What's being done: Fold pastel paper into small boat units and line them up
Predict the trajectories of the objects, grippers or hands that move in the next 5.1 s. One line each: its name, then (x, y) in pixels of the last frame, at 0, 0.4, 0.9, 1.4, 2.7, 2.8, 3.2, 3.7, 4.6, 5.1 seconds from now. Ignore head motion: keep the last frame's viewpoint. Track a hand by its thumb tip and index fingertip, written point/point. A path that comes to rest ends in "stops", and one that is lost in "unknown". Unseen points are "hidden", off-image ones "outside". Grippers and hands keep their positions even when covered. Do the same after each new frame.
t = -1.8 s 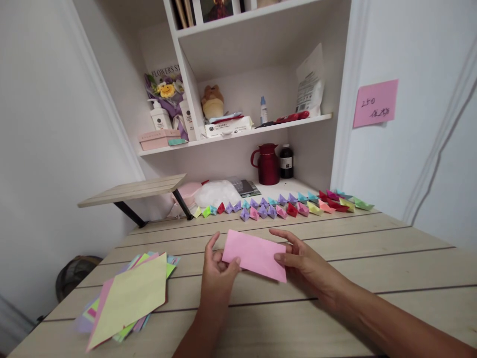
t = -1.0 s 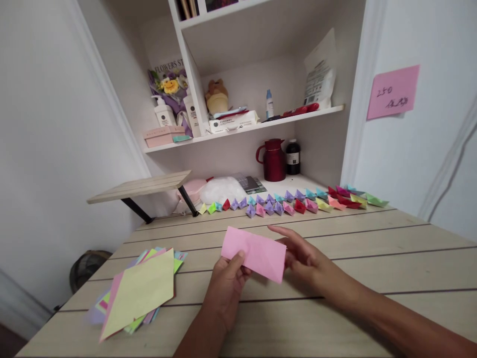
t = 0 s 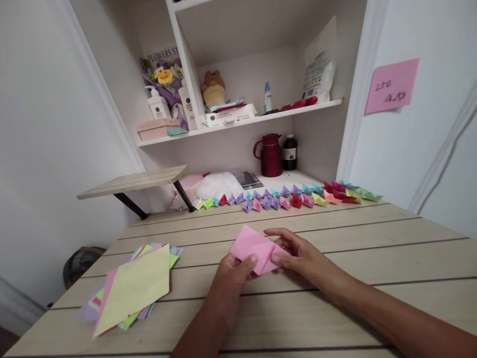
pink origami paper: (257, 249) (266, 246) (264, 258) (272, 261) (261, 267) (262, 265) (260, 256) (264, 255) (274, 250) (272, 253)
left hand: (259, 254)/(262, 249) (262, 256)/(257, 258) (258, 253)/(252, 258) (264, 256)/(255, 263) (247, 248)/(257, 251) (248, 248)/(258, 250) (253, 251)/(264, 251) (269, 265)/(269, 260) (253, 247)/(252, 249) (257, 251)/(256, 257)
right hand: (273, 257)/(268, 242) (272, 262)/(267, 253) (273, 259)/(265, 237) (275, 259)/(266, 234) (275, 273)/(260, 264) (273, 271)/(266, 271) (271, 260)/(279, 260) (272, 261)/(269, 239) (274, 245)/(285, 253) (272, 250)/(287, 257)

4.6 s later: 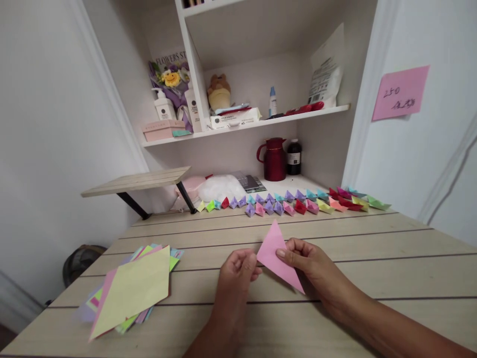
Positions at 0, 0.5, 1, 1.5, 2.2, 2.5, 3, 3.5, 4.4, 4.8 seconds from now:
pink origami paper: (277, 257) (275, 259) (264, 258) (276, 277) (266, 265) (271, 270) (278, 278) (272, 272) (268, 270) (263, 262)
left hand: (255, 253)/(254, 255) (259, 257)/(258, 263) (251, 253)/(250, 263) (263, 261)/(260, 271) (255, 259)/(252, 265) (257, 260)/(256, 267) (262, 262)/(260, 270) (257, 261)/(254, 269) (256, 260)/(254, 265) (248, 255)/(248, 260)
right hand: (278, 251)/(288, 260) (276, 257)/(290, 264) (277, 254)/(284, 267) (282, 247)/(286, 259) (289, 244)/(269, 229) (291, 250)/(271, 230) (295, 260)/(275, 232) (303, 303)/(268, 236) (301, 309)/(263, 255) (298, 303)/(265, 240)

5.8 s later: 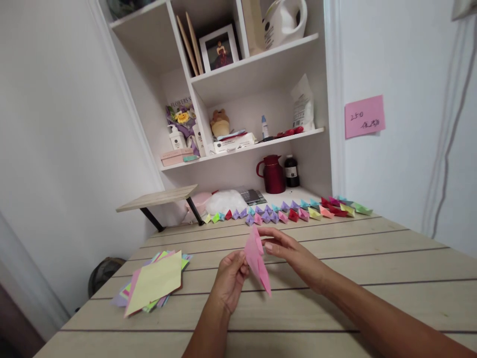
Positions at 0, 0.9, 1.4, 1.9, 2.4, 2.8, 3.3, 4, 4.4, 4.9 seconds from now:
right hand: (266, 247)/(255, 230) (264, 271)/(248, 239) (265, 259)/(254, 231) (262, 266)/(270, 274) (259, 273)/(258, 274) (262, 273)/(262, 273) (263, 276)/(265, 280) (263, 279)/(264, 282) (262, 279)/(263, 283) (265, 255)/(256, 233)

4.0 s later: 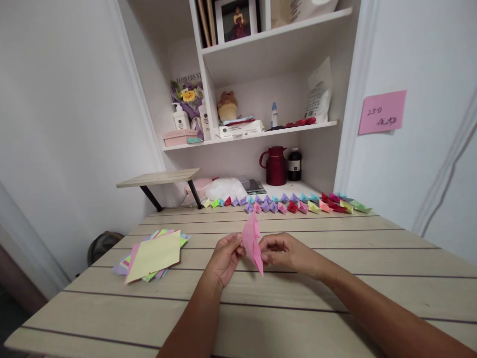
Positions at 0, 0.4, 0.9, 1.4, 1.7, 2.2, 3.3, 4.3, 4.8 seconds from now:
pink origami paper: (253, 240) (252, 239) (253, 242) (257, 246) (256, 245) (258, 246) (267, 250) (266, 257) (269, 253)
left hand: (244, 236)/(242, 243) (243, 236)/(242, 243) (244, 237)/(244, 243) (246, 238)/(245, 245) (246, 238)/(246, 245) (247, 238)/(247, 246) (254, 243)/(252, 248) (250, 245)/(252, 238) (253, 252)/(261, 252)
right hand: (262, 260)/(262, 263) (261, 260)/(261, 263) (265, 238)/(258, 218) (262, 246)/(250, 234) (263, 244)/(251, 239) (263, 244)/(253, 241) (267, 259)/(261, 241) (271, 257)/(267, 253) (270, 254)/(260, 235)

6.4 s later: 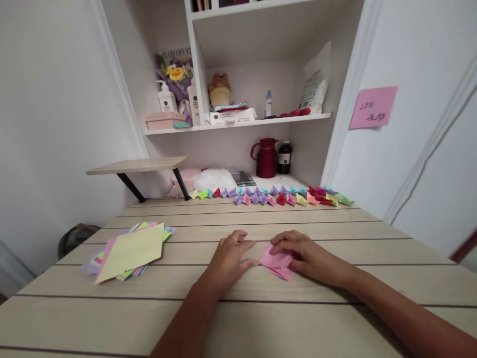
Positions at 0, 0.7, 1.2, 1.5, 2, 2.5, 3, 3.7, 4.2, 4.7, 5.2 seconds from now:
left hand: (256, 263)/(260, 246) (271, 279)/(276, 260) (270, 277)/(274, 261) (266, 278)/(267, 258) (269, 269)/(268, 258) (271, 261)/(267, 260) (260, 258)/(262, 254) (262, 261)/(271, 258) (263, 263)/(265, 242) (274, 263)/(267, 250) (271, 259)/(269, 253)
right hand: (293, 263)/(272, 257) (309, 249)/(304, 254) (300, 262)/(291, 259) (292, 278)/(272, 251) (278, 255)/(272, 257) (278, 245)/(280, 260) (276, 252)/(279, 257) (278, 252)/(276, 247) (278, 257)/(275, 249) (278, 261)/(268, 245) (280, 258)/(279, 252)

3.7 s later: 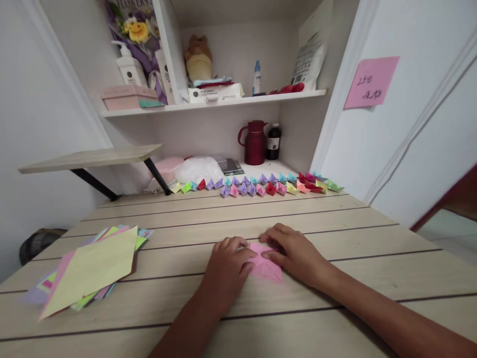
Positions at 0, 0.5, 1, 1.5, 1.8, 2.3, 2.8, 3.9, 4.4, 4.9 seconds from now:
pink origami paper: (264, 261) (265, 263) (266, 266) (266, 268) (254, 238) (261, 231) (265, 235) (262, 248) stops
left hand: (250, 265)/(259, 260) (251, 267)/(253, 242) (262, 266)/(254, 252) (259, 262)/(257, 256) (250, 235)/(240, 241) (257, 236)/(248, 239) (260, 244)/(251, 245) (250, 258)/(252, 236) (252, 258)/(257, 259) (252, 249)/(249, 255)
right hand: (266, 252)/(264, 246) (267, 258)/(264, 250) (267, 262)/(256, 246) (269, 261)/(268, 254) (265, 248)/(261, 220) (266, 244)/(262, 235) (272, 245)/(272, 242) (269, 246)/(269, 254) (265, 255)/(268, 259) (266, 245)/(273, 252)

